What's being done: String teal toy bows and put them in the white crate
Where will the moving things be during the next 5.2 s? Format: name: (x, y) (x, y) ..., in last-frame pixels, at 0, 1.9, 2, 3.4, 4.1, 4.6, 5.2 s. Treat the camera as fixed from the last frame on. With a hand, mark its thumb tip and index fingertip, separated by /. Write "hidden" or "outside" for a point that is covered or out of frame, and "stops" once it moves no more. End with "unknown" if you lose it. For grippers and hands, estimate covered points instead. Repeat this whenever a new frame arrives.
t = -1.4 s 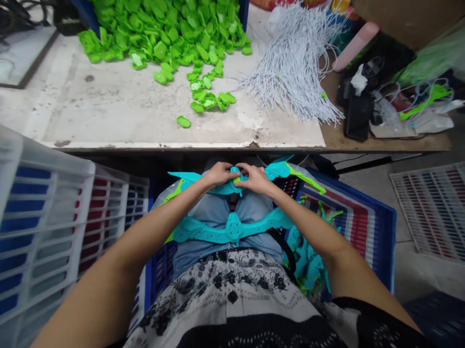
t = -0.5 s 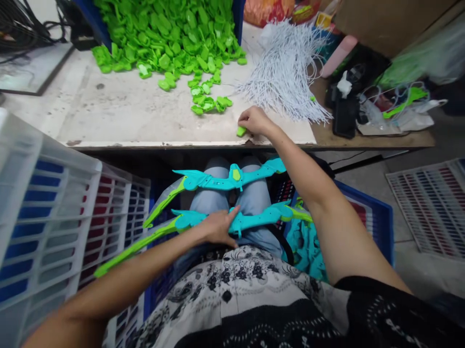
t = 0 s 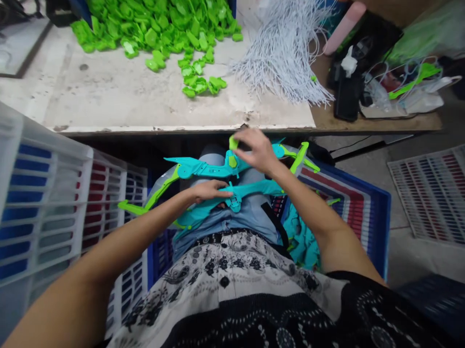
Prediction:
teal toy bow: (234, 197) (230, 206) (230, 203) (231, 199) (231, 200) (231, 199) (228, 194)
green plastic cap: hidden hidden (196, 62) (231, 188) (232, 201) (232, 198) (229, 192)
left hand: (235, 195)/(232, 196) (233, 206)/(233, 188) (233, 204)/(233, 188) (237, 187)/(232, 192) (235, 197)/(236, 193) (235, 194)/(234, 191) (229, 185)/(225, 178)
right hand: (233, 153)/(230, 145) (202, 70)/(200, 62) (199, 70)/(199, 62) (233, 189)/(229, 183) (230, 205)/(232, 189) (229, 202)/(231, 184) (280, 134)/(275, 133)

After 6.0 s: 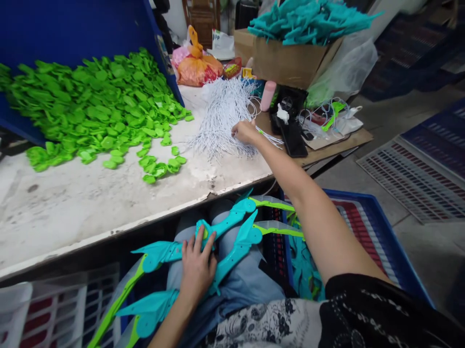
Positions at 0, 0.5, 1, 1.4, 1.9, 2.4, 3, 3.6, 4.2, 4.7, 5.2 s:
teal toy bow: (209, 280) (209, 280) (209, 280) (209, 280) (209, 280) (209, 280) (209, 280) (205, 281) (203, 280) (206, 282) (206, 296)
green plastic cap: hidden hidden hidden (208, 279) (208, 279) (208, 279) (208, 279) (203, 278) (202, 277) (205, 279) (206, 291)
white string: hidden hidden (254, 133) (272, 156) (263, 162) (262, 169) (270, 169) (268, 170) (270, 172) (199, 302) (218, 301)
white string: hidden hidden (255, 133) (286, 156) (286, 170) (289, 170) (306, 176) (292, 174) (291, 188) (296, 180) (298, 180)
left hand: (210, 253)/(215, 234) (213, 249)/(216, 233) (212, 252)/(215, 234) (249, 210)/(247, 202) (288, 194)/(285, 195) (293, 206)/(294, 206) (300, 250)/(302, 251) (303, 243)/(304, 245) (299, 245)/(298, 246) unknown
right hand: (239, 136)/(233, 135) (246, 141)/(238, 134) (236, 148)/(235, 150) (274, 177)/(270, 176) (280, 200)/(280, 197) (295, 218)/(292, 217) (317, 247)/(314, 248) (307, 245)/(298, 238) (309, 241)/(302, 235) (315, 248)/(310, 244) (314, 226)/(310, 223)

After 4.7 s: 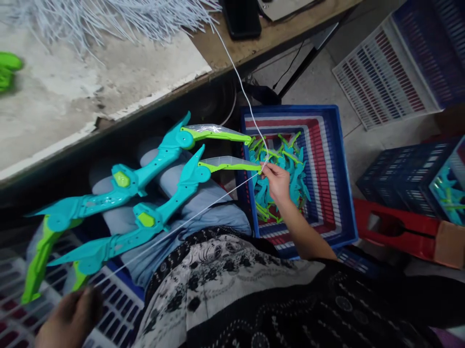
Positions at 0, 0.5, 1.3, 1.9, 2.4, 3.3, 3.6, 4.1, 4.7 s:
teal toy bow: (124, 183) (124, 183) (120, 184) (117, 185) (128, 185) (130, 176) (127, 176) (92, 197) (61, 222)
teal toy bow: (148, 221) (152, 232) stops
green plastic cap: (121, 179) (121, 179) (115, 180) (111, 181) (114, 184) hidden hidden hidden hidden
green plastic cap: (146, 219) (151, 228) stops
white string: (178, 228) (74, 315) stops
white string: (240, 85) (239, 80) (225, 79) (232, 97) (119, 210) outside outside hidden outside
right hand: (262, 165)/(260, 163) (260, 143)/(258, 142) (246, 139)/(243, 138) (240, 148)/(243, 129) (241, 146)/(244, 128) (113, 193)/(96, 188) (116, 191)/(100, 185) (115, 195)/(93, 190) outside

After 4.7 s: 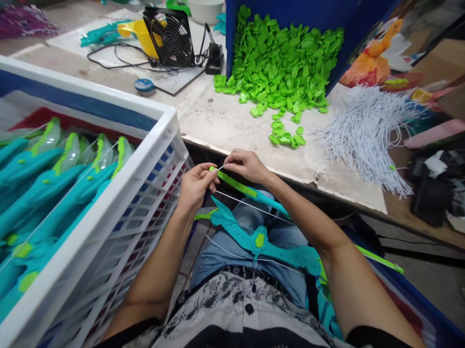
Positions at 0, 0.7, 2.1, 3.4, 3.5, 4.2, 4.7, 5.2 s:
teal toy bow: (283, 210) (302, 214) (302, 216) (287, 228) stops
teal toy bow: (259, 243) (259, 243) (259, 243) (266, 256) (262, 256) (275, 275) (271, 280) (268, 286)
white string: (262, 259) (262, 259) (262, 259) (244, 280) (232, 302) (212, 315) (217, 313) (225, 311)
white string: (280, 217) (329, 214) (346, 228) (251, 252) stops
left hand: (220, 169)/(217, 167) (223, 154)/(229, 160) (234, 161)/(233, 159) (207, 238)/(207, 242) (195, 249)/(196, 249) (182, 220)/(182, 223) (187, 216)/(184, 206) (190, 213)/(190, 206)
right hand: (225, 166)/(224, 165) (234, 137)/(233, 142) (235, 156)/(230, 160) (200, 217)/(190, 210) (202, 220)/(191, 210) (212, 237)/(206, 218) (210, 240)/(203, 220) (191, 212)/(196, 214)

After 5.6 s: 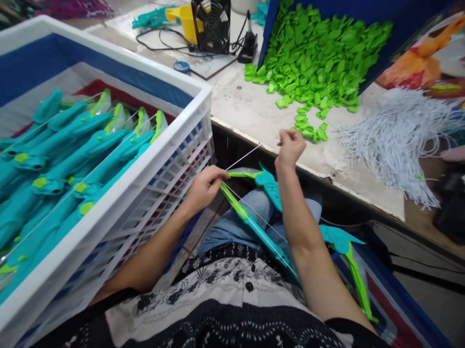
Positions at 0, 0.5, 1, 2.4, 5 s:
teal toy bow: (298, 220) (298, 220) (298, 220) (296, 211) (56, 190)
teal toy bow: (275, 249) (273, 233) (277, 240) (282, 254) (12, 198)
green plastic cap: (296, 207) (296, 207) (296, 207) (298, 207) (44, 187)
green plastic cap: (277, 218) (277, 218) (277, 218) (277, 218) outside
white string: (251, 227) (276, 233) (281, 239) (259, 256) outside
white string: (269, 224) (269, 224) (269, 224) (269, 224) (14, 160)
left hand: (226, 177)/(231, 174) (226, 149)/(222, 151) (233, 154)/(229, 156) (221, 219)/(226, 217) (21, 209)/(3, 191)
right hand: (279, 129)/(278, 135) (232, 160)/(227, 162) (234, 155)/(225, 145) (287, 222)/(295, 208) (164, 140)/(150, 125)

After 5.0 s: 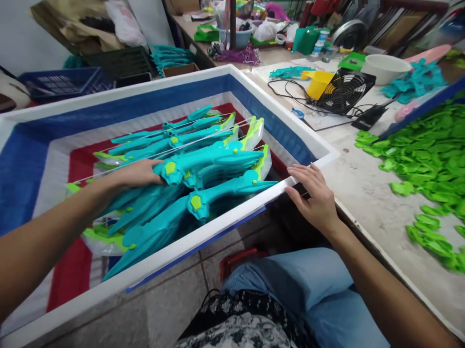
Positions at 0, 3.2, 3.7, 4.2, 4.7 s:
teal toy bow: hidden hidden hidden outside (365, 310)
teal toy bow: hidden hidden hidden (348, 330) (344, 347)

